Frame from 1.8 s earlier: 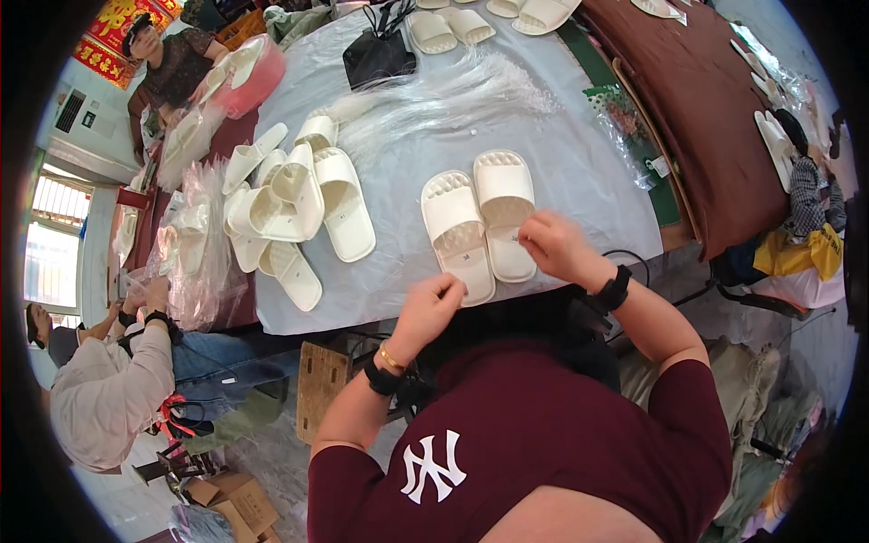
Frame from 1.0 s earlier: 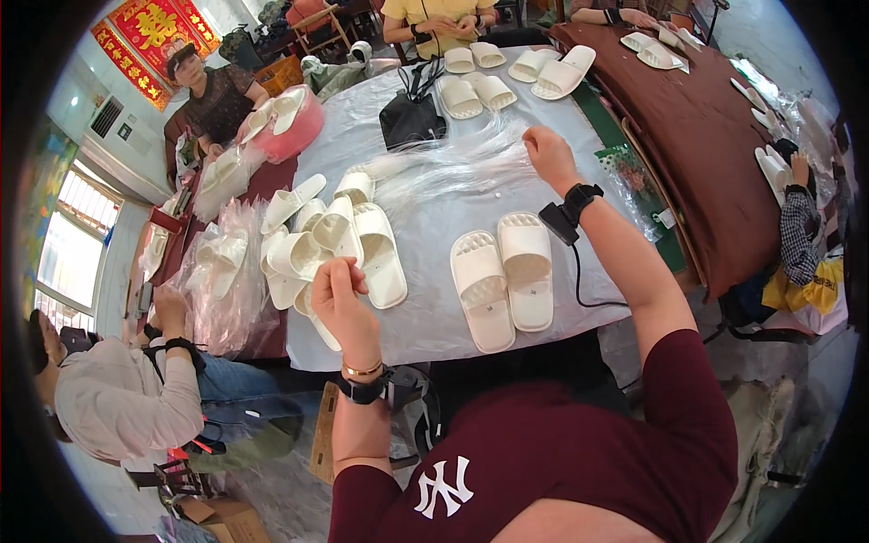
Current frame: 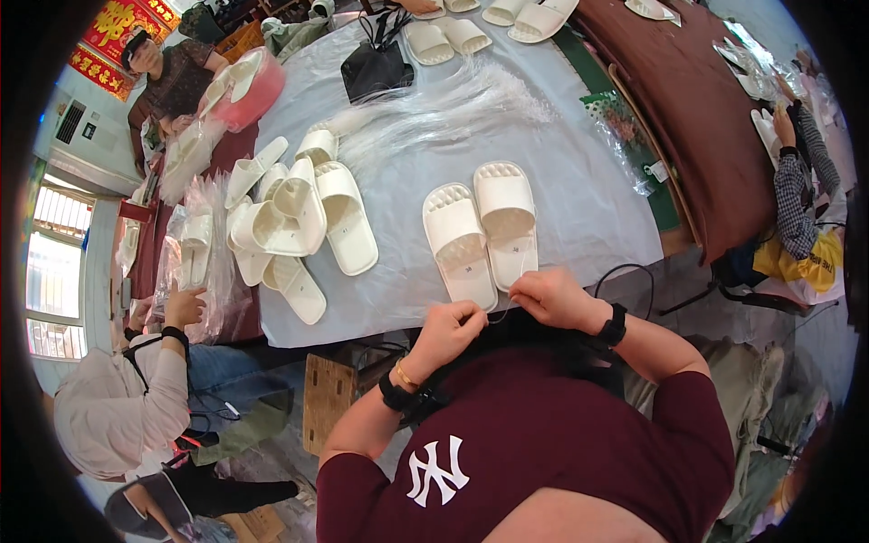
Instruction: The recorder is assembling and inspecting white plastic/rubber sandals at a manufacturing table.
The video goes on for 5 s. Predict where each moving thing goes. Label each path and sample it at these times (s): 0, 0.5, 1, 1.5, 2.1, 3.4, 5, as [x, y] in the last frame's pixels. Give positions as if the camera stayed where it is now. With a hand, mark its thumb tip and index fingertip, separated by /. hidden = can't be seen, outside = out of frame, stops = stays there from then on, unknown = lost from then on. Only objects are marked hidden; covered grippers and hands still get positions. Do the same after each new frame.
thin clear plastic tie: [498, 318] [495, 342] [479, 273] [483, 301] [466, 241] [472, 173] [472, 180]
left hand: [481, 316]/[481, 324] [482, 341]/[478, 344] [462, 274]/[460, 284] [461, 289]/[458, 299] [436, 248]/[438, 261] [459, 167]/[461, 168] [466, 178]/[468, 180]
right hand: [516, 301]/[517, 297] [510, 336]/[517, 330] [498, 269]/[503, 268] [504, 298]/[515, 299] [507, 240]/[499, 228] [480, 162]/[476, 158] [477, 173]/[477, 173]

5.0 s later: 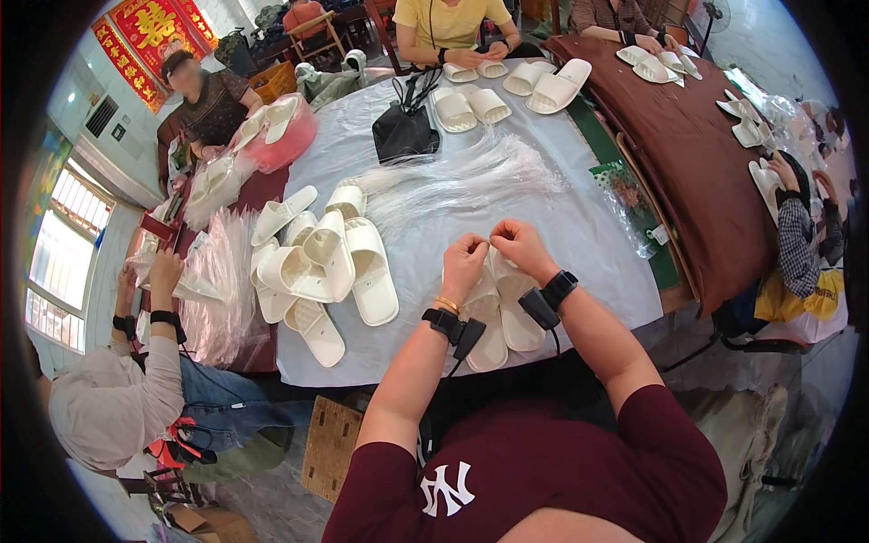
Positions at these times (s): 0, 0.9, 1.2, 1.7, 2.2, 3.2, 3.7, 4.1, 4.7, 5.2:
white slide sandal: [479, 308] [479, 308] [479, 308] [479, 308] [479, 308] [479, 308] [479, 308] [479, 308] [449, 276] [275, 250]
white slide sandal: [516, 295] [516, 295] [516, 295] [516, 295] [516, 295] [516, 295] [516, 295] [516, 295] [500, 286] [341, 247]
left hand: [484, 244]/[485, 245] [485, 243]/[486, 244] [491, 243]/[490, 244] [486, 247]/[483, 245] [484, 251]/[480, 251] [423, 378]/[421, 368] [451, 371]/[453, 365] [486, 319]/[471, 314] [482, 274]/[468, 287] [326, 237]/[313, 239]
right hand: [494, 239]/[494, 239] [490, 239]/[489, 239] [498, 235]/[496, 237] [488, 237]/[488, 239] [481, 243]/[485, 243] [570, 252]/[561, 252] [569, 256]/[562, 256] [570, 257]/[563, 257] [583, 263]/[577, 264] [575, 268]/[569, 269]

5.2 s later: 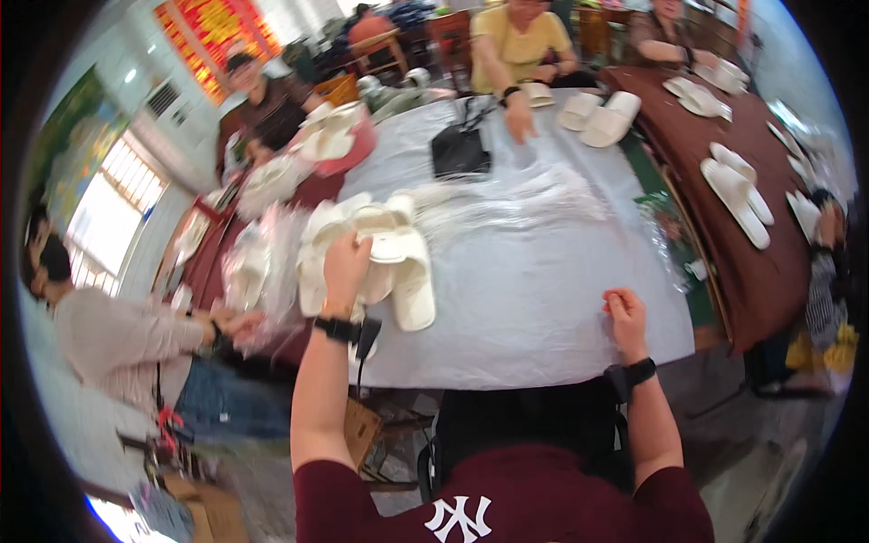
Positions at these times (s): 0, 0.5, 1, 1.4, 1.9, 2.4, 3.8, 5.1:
white slide sandal: [320, 247] [329, 219] stops
white slide sandal: [386, 252] [392, 188] stops
white slide sandal: [735, 201] [735, 201] [728, 189] [731, 203] [671, 234] [572, 276] [565, 317] [565, 317]
white slide sandal: [743, 179] [743, 179] [743, 179] [743, 179] [642, 233] [513, 336] [512, 330] [516, 347]
left hand: [371, 239]/[358, 240] [486, 346]/[482, 330] [491, 348]/[487, 334] [496, 347]/[493, 333] [516, 343]/[514, 326] [500, 335]/[473, 309] [501, 323]/[486, 297] [517, 253]/[509, 220]
right hand: [612, 296]/[606, 297] [721, 208]/[725, 199] [730, 223]/[749, 214] [741, 248]/[754, 224] [687, 318]/[689, 274] [596, 299]/[611, 266] [581, 234]/[572, 220] [576, 239]/[577, 237]

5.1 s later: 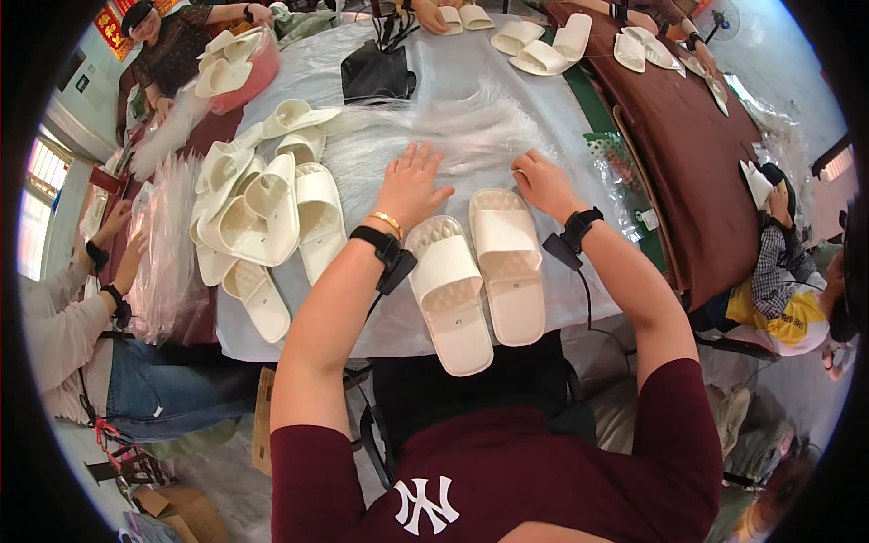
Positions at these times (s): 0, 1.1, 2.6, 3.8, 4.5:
thin clear plastic tie: hidden [489, 167] [689, 188] [492, 252] hidden
left hand: [448, 190]/[438, 152] [452, 196]/[454, 162] [462, 187]/[449, 149] [415, 246]/[429, 242] [357, 308]/[376, 307]
right hand: [518, 176]/[518, 173] [527, 171]/[523, 170] [726, 236]/[725, 237] [545, 265]/[549, 264] [537, 201]/[538, 187]

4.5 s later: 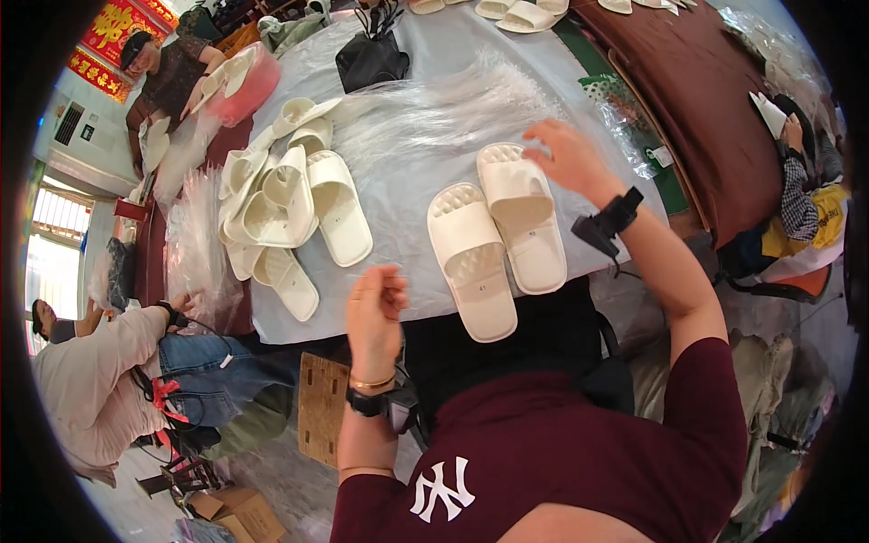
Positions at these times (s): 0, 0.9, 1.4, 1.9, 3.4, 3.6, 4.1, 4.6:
thin clear plastic tie: hidden hidden [503, 289] [508, 303] [514, 356] [517, 358] [494, 282] [482, 246]
left hand: [371, 272]/[390, 270] [457, 258]/[476, 260] [464, 269]/[486, 272] [463, 302]/[472, 311] [489, 329]/[482, 358] [496, 339]/[484, 366] [466, 277]/[461, 304] [402, 230]/[408, 250]
right hand: [536, 147]/[534, 134] [551, 218]/[535, 183] [529, 294]/[532, 293] [553, 311]/[557, 307] [547, 328]/[552, 323] [547, 329]/[553, 324] [532, 269]/[533, 266] [557, 214]/[552, 205]

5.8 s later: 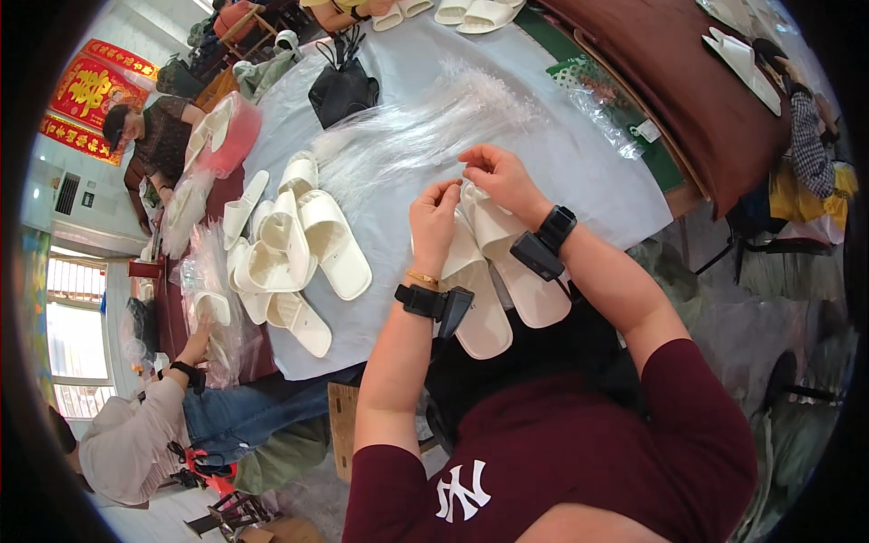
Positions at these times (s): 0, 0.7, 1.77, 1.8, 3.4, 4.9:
white slide sandal: [513, 252] [513, 252] [513, 252] [513, 252] [513, 252] [271, 251]
white slide sandal: [468, 281] [468, 281] [468, 281] [468, 281] [468, 281] [251, 302]
thin clear plastic tie: [462, 185] [462, 192] [460, 191] [460, 192] [453, 205] hidden
left hand: [455, 188]/[460, 185] [455, 191]/[456, 189] [456, 191]/[455, 189] [456, 190]/[455, 190] [452, 200]/[447, 198] [181, 224]/[183, 222]
right hand: [468, 170]/[463, 162] [467, 178]/[462, 176] [467, 185]/[464, 181] [467, 185]/[465, 181] [457, 197]/[458, 198] [651, 63]/[650, 54]

